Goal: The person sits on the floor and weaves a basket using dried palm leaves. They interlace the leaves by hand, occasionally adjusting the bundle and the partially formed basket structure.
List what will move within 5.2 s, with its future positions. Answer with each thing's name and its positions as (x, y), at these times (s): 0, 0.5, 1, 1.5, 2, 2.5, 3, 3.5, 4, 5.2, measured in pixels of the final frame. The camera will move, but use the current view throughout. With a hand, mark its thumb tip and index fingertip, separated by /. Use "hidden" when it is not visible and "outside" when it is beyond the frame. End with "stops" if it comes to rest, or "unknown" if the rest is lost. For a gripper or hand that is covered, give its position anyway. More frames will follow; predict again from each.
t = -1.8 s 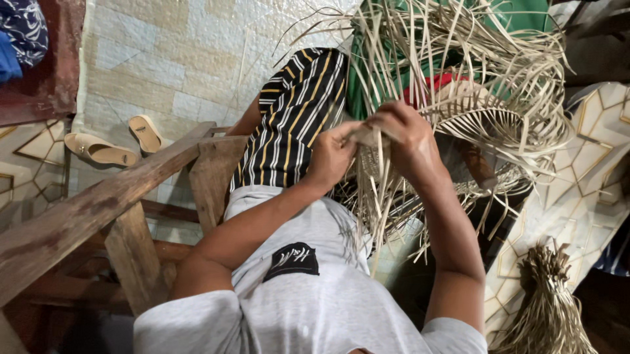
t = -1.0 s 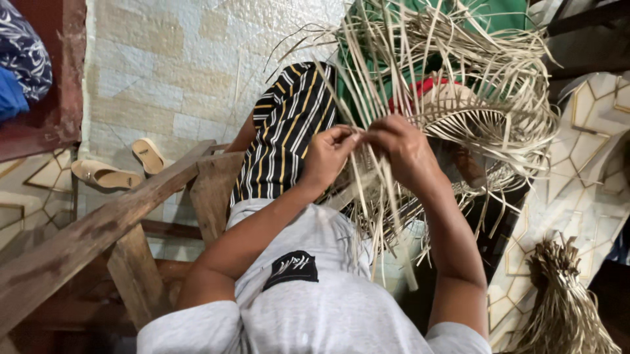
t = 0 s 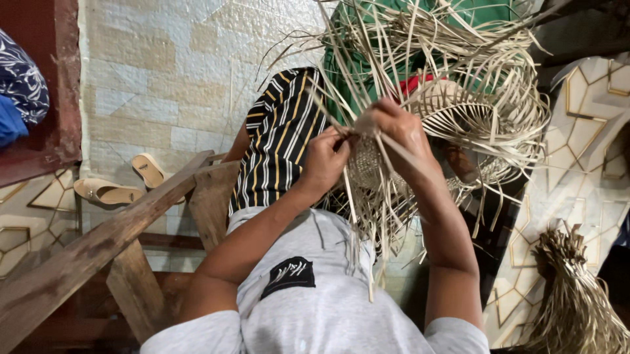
partly woven palm leaf basket: (427, 144) (429, 143) (431, 146) (435, 142) (433, 143) (435, 144) (436, 151) (440, 152) (439, 150) (424, 148)
left hand: (355, 142)/(359, 140) (361, 139)/(361, 144) (363, 132)/(359, 138) (369, 135)/(375, 130) (372, 130)/(372, 132) (375, 132)/(372, 134) (381, 136)/(373, 137) (380, 128)/(369, 132) (387, 128)/(373, 134) (292, 48)/(296, 51)
right hand: (362, 129)/(358, 130) (369, 138)/(366, 140) (374, 147)/(370, 148) (374, 122)/(376, 119) (382, 137)/(377, 135) (389, 130)/(393, 138) (383, 198)/(383, 197) (445, 267)/(437, 274) (336, 182)/(392, 136) (376, 209)/(393, 177)

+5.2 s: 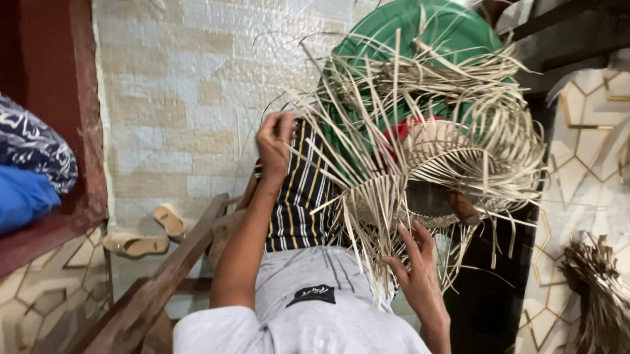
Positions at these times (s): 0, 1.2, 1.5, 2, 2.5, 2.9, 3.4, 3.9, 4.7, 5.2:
partly woven palm leaf basket: (425, 189) (425, 188) (415, 188) (406, 171) (408, 181) (424, 190) stops
loose bundle of dried palm leaves: (418, 77) (418, 77) (418, 77) (418, 77) (418, 77) (418, 77) (421, 80) (424, 88) (436, 78) (441, 80)
left hand: (288, 118)/(292, 119) (354, 128)/(351, 126) (373, 178)/(369, 178) (387, 209)/(387, 208) (359, 184)/(365, 180) (323, 157)/(322, 154) (269, 97)/(270, 99) (356, 64)/(350, 58) (386, 62)/(385, 61) (386, 55)/(384, 54)
right hand: (385, 259)/(397, 226) (411, 259)/(415, 238) (408, 271)/(413, 254) (466, 307)/(481, 295) outside (468, 123)/(470, 119) (420, 98)/(403, 78) (420, 107)/(402, 85) (422, 96)/(411, 72) (427, 93)/(411, 77)

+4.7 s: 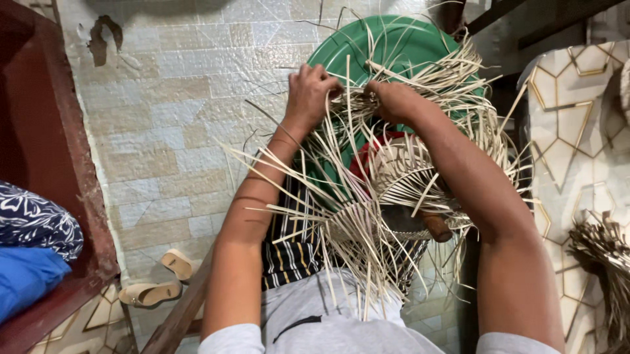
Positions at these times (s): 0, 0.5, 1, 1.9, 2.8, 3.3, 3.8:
single dried palm leaf strip: hidden (344, 86) (81, 134) hidden hidden (483, 323) outside
left hand: (339, 91)/(339, 90) (336, 85)/(334, 85) outside/(15, 163) (264, 265)/(285, 296) unknown
right hand: (380, 116)/(366, 95) (385, 113)/(368, 99) (381, 116)/(364, 102) (480, 273)/(465, 268) outside (545, 327)/(529, 318) outside

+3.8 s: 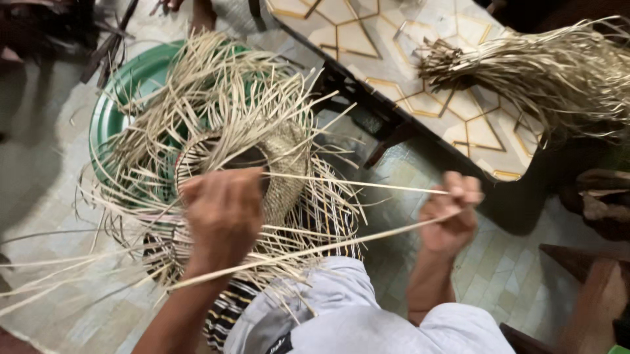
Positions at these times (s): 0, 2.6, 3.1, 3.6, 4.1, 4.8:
single dried palm leaf strip: (364, 211) (344, 233) (226, 252) (185, 286) (127, 320) (161, 282)
left hand: (251, 186)/(254, 183) (178, 266)/(184, 277) (212, 261)/(216, 265) (135, 335)/(141, 334) outside (178, 277)/(176, 274)
right hand: (463, 203)/(468, 201) (460, 110)/(463, 109) (238, 248)/(235, 245) (225, 249)/(223, 246) (166, 287)/(168, 279) (133, 285)/(138, 281)

